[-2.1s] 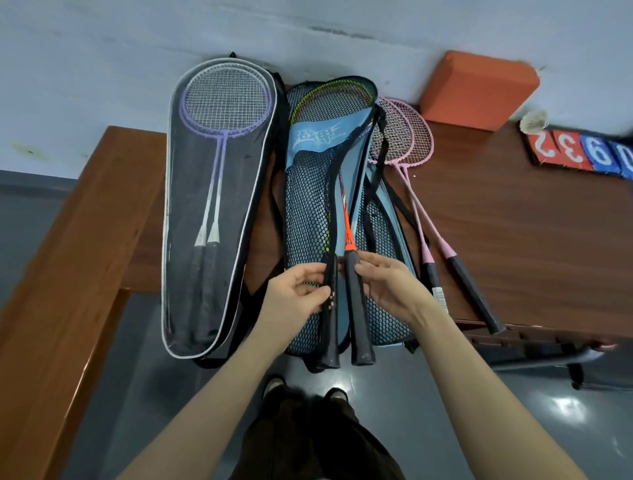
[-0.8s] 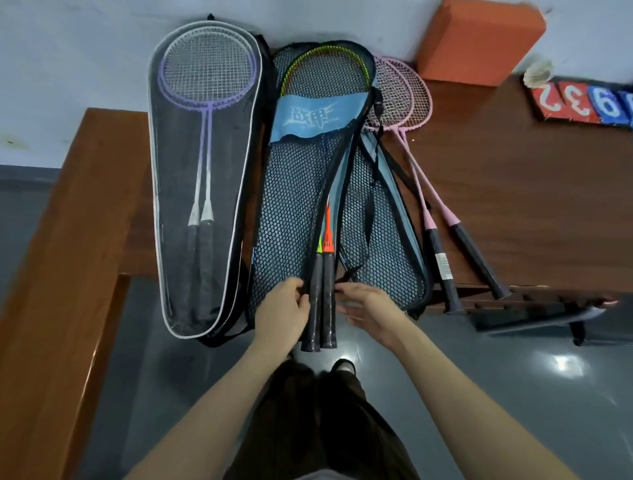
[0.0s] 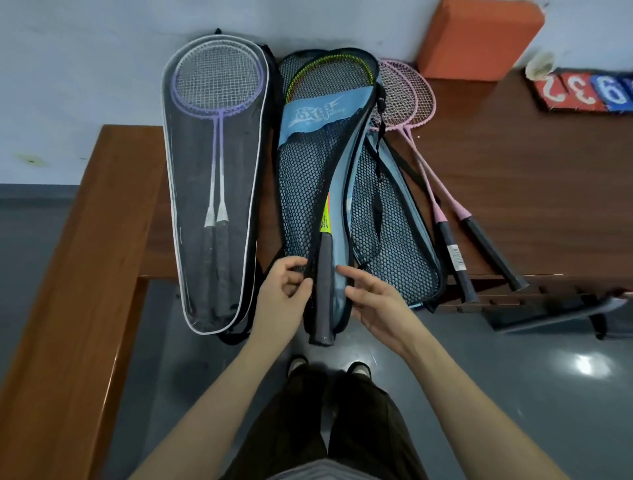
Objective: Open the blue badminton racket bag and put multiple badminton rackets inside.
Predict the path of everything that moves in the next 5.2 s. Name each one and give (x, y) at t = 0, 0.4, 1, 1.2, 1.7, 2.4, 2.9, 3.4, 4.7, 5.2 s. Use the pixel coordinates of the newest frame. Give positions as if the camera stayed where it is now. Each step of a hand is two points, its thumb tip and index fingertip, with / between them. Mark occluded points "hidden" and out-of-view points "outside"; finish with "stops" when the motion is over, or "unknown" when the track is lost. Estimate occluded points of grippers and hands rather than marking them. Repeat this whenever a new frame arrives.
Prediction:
blue mesh racket bag: (312, 178) (330, 168) (360, 157) (369, 156) (399, 153) (432, 151) (410, 161) (376, 164) (368, 146) (360, 153)
orange badminton racket: (326, 193) (326, 193) (386, 165) (400, 157) (448, 143) (472, 146) (436, 164) (394, 154) (384, 138) (373, 141)
yellow-green badminton racket: (327, 198) (363, 172) (417, 157) (438, 142) (490, 137) (515, 133) (478, 151) (412, 131) (398, 101) (381, 106)
left hand: (309, 279)/(309, 260) (335, 242)/(343, 233) (374, 224)/(384, 211) (387, 208)/(397, 195) (438, 195)/(452, 183) (480, 205)/(479, 190) (457, 244)/(450, 224) (371, 163)/(359, 155) (332, 132)/(326, 123) (340, 116)/(334, 113)
right hand: (341, 293)/(333, 271) (375, 318)/(364, 265) (408, 273)/(413, 250) (415, 292)/(425, 238) (452, 265)/(480, 250) (492, 248)/(502, 235) (480, 252)/(477, 247) (407, 164)/(411, 162) (393, 122)/(385, 105) (371, 110)/(376, 102)

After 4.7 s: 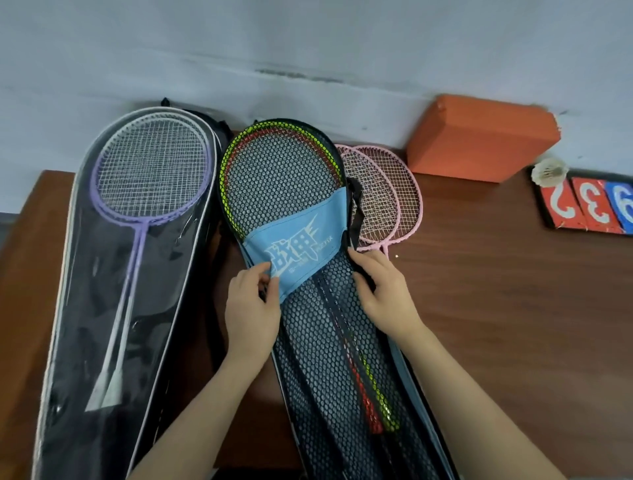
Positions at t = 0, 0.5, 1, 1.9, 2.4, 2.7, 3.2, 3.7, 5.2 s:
blue mesh racket bag: (321, 302) (315, 295) (308, 264) (298, 263) (301, 267) (304, 264) (312, 264) (322, 267) (348, 314)
orange badminton racket: (334, 322) (328, 314) (316, 291) (302, 276) (305, 275) (309, 273) (320, 277) (329, 288) (358, 338)
yellow-green badminton racket: (343, 322) (335, 314) (326, 292) (314, 277) (318, 276) (320, 273) (329, 278) (338, 289) (366, 337)
left hand: (276, 278)/(271, 263) (297, 240)/(291, 231) (341, 158)/(325, 171) (324, 156)/(318, 164) (322, 168)/(327, 155) (323, 168)/(330, 155) (330, 168)/(336, 153) (333, 159)/(335, 149) (388, 323)/(386, 321)
right hand: (357, 272)/(350, 246) (334, 241)/(344, 225) (333, 208)/(333, 196) (335, 171)/(334, 154) (333, 147)/(329, 157) (327, 145)/(335, 147) (335, 184)/(341, 173) (355, 195)/(350, 193) (406, 334)/(399, 334)

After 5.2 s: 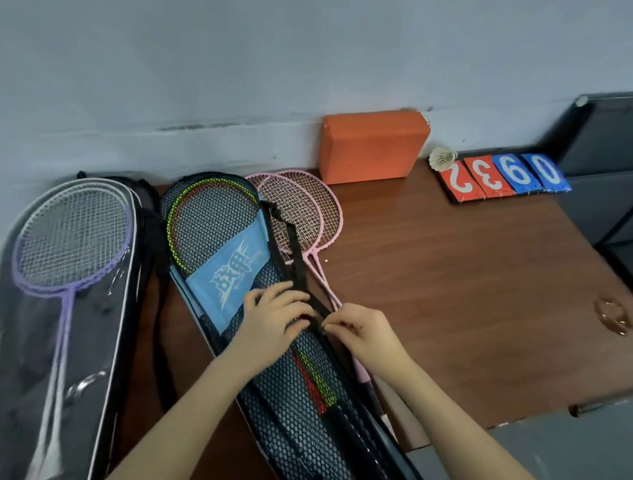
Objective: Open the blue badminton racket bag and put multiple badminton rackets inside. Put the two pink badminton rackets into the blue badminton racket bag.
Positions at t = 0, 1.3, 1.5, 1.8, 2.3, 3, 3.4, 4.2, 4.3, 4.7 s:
blue mesh racket bag: (272, 322) (283, 343) (285, 344) (285, 345) (274, 324) (250, 364) (137, 377) (24, 406) (26, 404) (57, 389)
orange badminton racket: (285, 341) (296, 347) (300, 348) (298, 345) (279, 327) (238, 364) (105, 387) outside outside (34, 385)
yellow-green badminton racket: (293, 338) (304, 342) (308, 343) (306, 340) (288, 323) (254, 359) (126, 378) (7, 402) (10, 399) (46, 382)
left hand: (308, 320)/(312, 319) (337, 342)/(340, 346) (343, 341)/(344, 337) (348, 341)/(346, 334) (291, 371)/(261, 349) (207, 400)/(202, 366) (52, 429)/(30, 389) outside outside outside
right hand: (326, 325)/(320, 327) (416, 429)/(413, 432) (438, 456)/(436, 460) (424, 465)/(436, 479) (332, 348)/(332, 311) (292, 378)/(276, 353) (167, 395)/(158, 365) (34, 426)/(35, 398) (37, 415)/(39, 386) (75, 414)/(88, 386)

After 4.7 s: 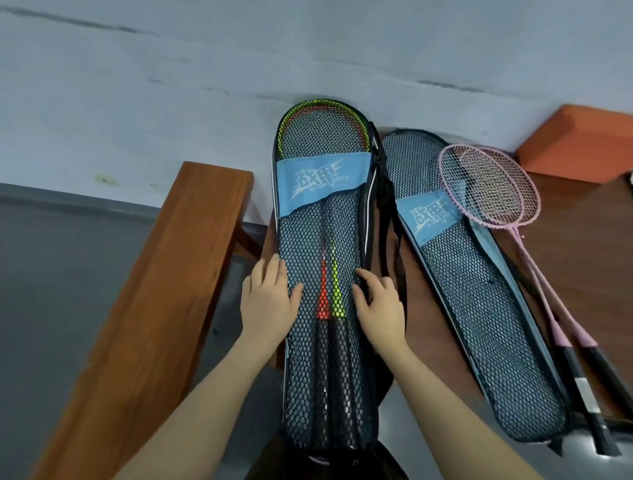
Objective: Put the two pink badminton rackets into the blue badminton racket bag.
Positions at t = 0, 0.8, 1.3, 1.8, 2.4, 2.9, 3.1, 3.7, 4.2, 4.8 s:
blue mesh racket bag: (326, 262) (318, 246) stops
blue mesh racket bag: (470, 277) (470, 277) (449, 274) (442, 275) (434, 279) (444, 279) (450, 280) (452, 276) stops
orange badminton racket: (323, 252) (315, 264) stops
pair of pink badminton rackets: (535, 272) (535, 272) (531, 265) (549, 273) (546, 270) (571, 264) (589, 261) (601, 310) (611, 329) (594, 344)
left hand: (298, 283)/(281, 272) (455, 292)/(440, 286) (474, 296)/(455, 269) (462, 297)/(446, 276) (502, 269)/(485, 252) (491, 256)/(491, 242) (486, 249)/(488, 231) (504, 248)/(489, 226) (526, 265)/(505, 226) (518, 256)/(509, 221)
right hand: (355, 283)/(359, 267) (497, 285)/(493, 273) (529, 286)/(527, 270) (555, 294)/(554, 274) (546, 286)/(549, 260) (570, 286)/(577, 256) (586, 287)/(595, 258) (614, 342)/(610, 318) (624, 360)/(619, 337) (624, 379)/(597, 356)

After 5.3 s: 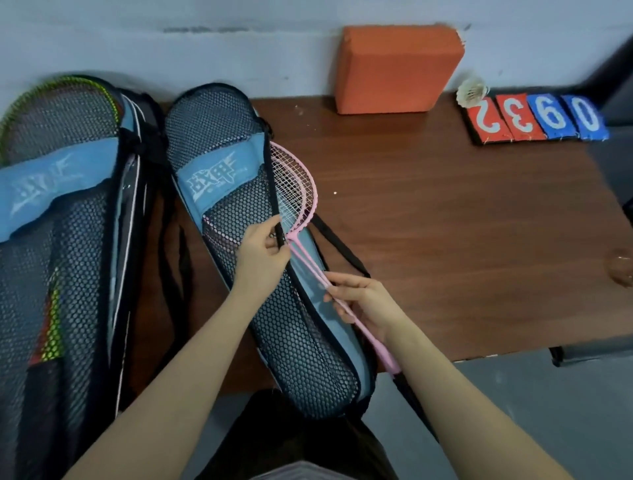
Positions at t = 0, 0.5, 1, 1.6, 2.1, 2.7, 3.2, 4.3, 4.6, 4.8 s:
blue mesh racket bag: (265, 247) (237, 246) (256, 240) (255, 234) (260, 246) (276, 273) (273, 278) (258, 308) (261, 313) (262, 305)
pair of pink badminton rackets: (318, 272) (277, 255) (298, 253) (291, 254) (290, 263) (304, 287) (310, 308) (293, 317) (285, 299) (282, 294)
left hand: (288, 243)/(280, 211) (257, 254)/(254, 221) (278, 232)/(292, 193) (273, 257)/(282, 217) (290, 292)/(267, 253) (306, 351)/(290, 323) (324, 386)/(311, 357) (310, 418)/(304, 387) (304, 421)/(303, 387) (304, 415)/(294, 378)
right hand: (328, 296)/(319, 279) (282, 271)/(279, 259) (305, 268)/(302, 254) (291, 266)/(292, 257) (304, 264)/(298, 257) (371, 375)/(357, 393) (358, 427)/(350, 427) (332, 410)/(329, 395) (308, 371)/(307, 355) (310, 365)/(308, 345)

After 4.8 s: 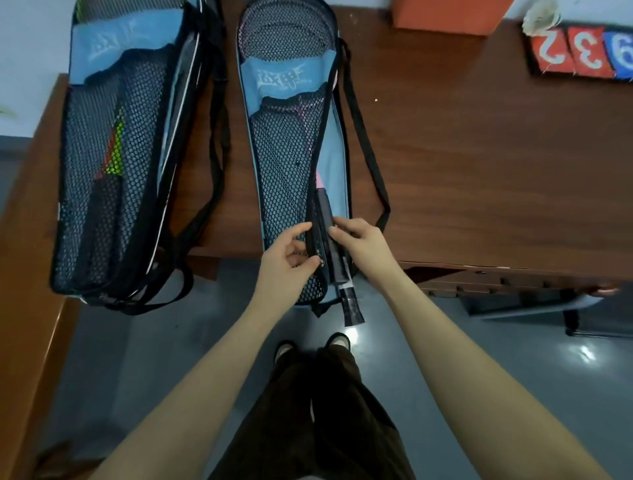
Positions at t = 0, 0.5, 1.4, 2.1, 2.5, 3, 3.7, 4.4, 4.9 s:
blue mesh racket bag: (297, 146) (302, 153) (303, 144) (331, 136) (337, 135) (323, 130) (314, 121) (308, 82) (309, 80)
pair of pink badminton rackets: (314, 158) (317, 176) (311, 150) (338, 136) (341, 138) (329, 135) (324, 136) (319, 98) (319, 104)
left hand: (318, 258)/(314, 224) (325, 260)/(321, 230) (325, 237)/(323, 208) (387, 232)/(388, 206) (364, 206)/(362, 196) (300, 110)/(280, 95) (292, 93)/(286, 100) outside outside
right hand: (329, 227)/(329, 217) (367, 283)/(348, 296) (349, 281)/(348, 258) (404, 257)/(409, 232) (406, 219)/(405, 211) (355, 118)/(372, 106) (338, 92)/(344, 88) (327, 44)/(321, 35) (327, 15)/(322, 16)

